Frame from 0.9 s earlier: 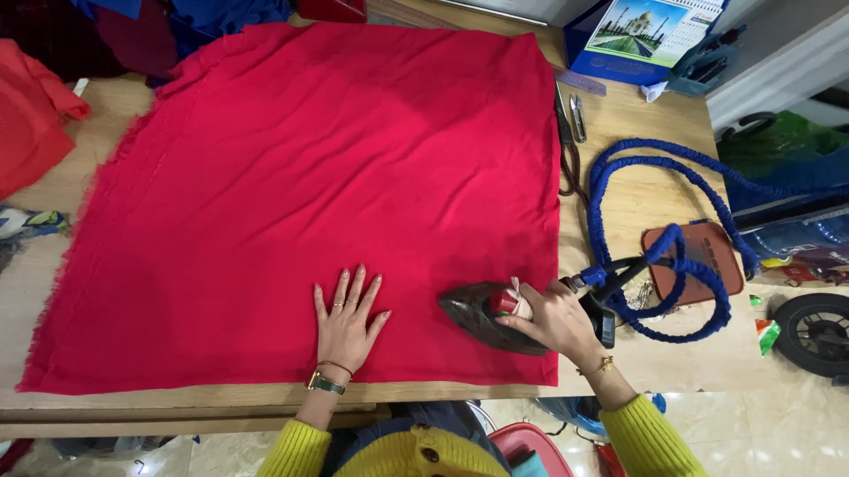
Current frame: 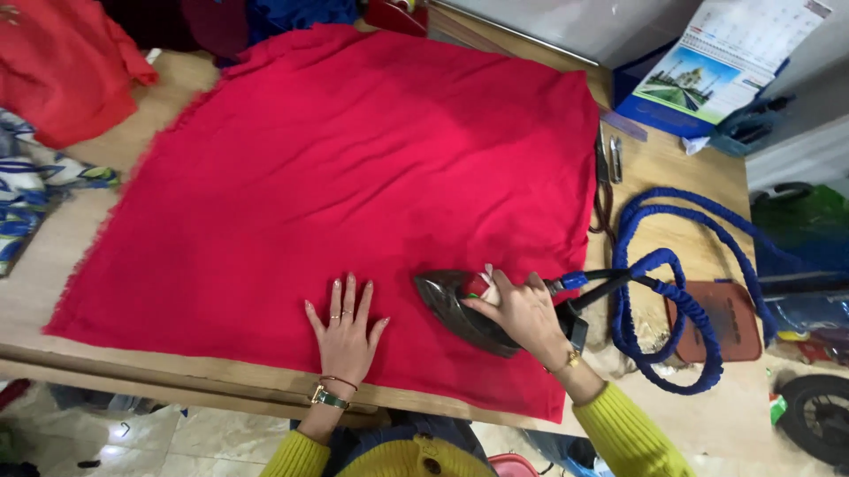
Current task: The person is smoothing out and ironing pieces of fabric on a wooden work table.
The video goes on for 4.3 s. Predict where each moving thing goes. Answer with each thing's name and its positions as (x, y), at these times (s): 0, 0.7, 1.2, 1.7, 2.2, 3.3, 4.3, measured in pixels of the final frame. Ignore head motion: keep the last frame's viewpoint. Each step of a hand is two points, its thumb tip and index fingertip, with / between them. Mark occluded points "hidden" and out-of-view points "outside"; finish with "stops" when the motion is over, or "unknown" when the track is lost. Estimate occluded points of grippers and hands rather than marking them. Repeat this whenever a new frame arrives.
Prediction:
steam iron with red handle and blue hose: (483, 314) (462, 298) (489, 301) (497, 301) stops
reddish-brown iron rest pad: (714, 321) (714, 321) (714, 321) (714, 321) (714, 319) (715, 330) (689, 381)
left hand: (387, 320)/(373, 284) (385, 317)/(370, 282) (390, 316)/(374, 281) (395, 313)/(381, 278) (374, 311)/(358, 277) (327, 303)/(318, 285) (397, 361)/(391, 320)
right hand: (466, 304)/(493, 283) (442, 285)/(470, 264) (473, 288)/(498, 268) (710, 323)/(724, 317) (665, 342)/(664, 343) (675, 362)/(678, 361) (564, 338)/(580, 318)

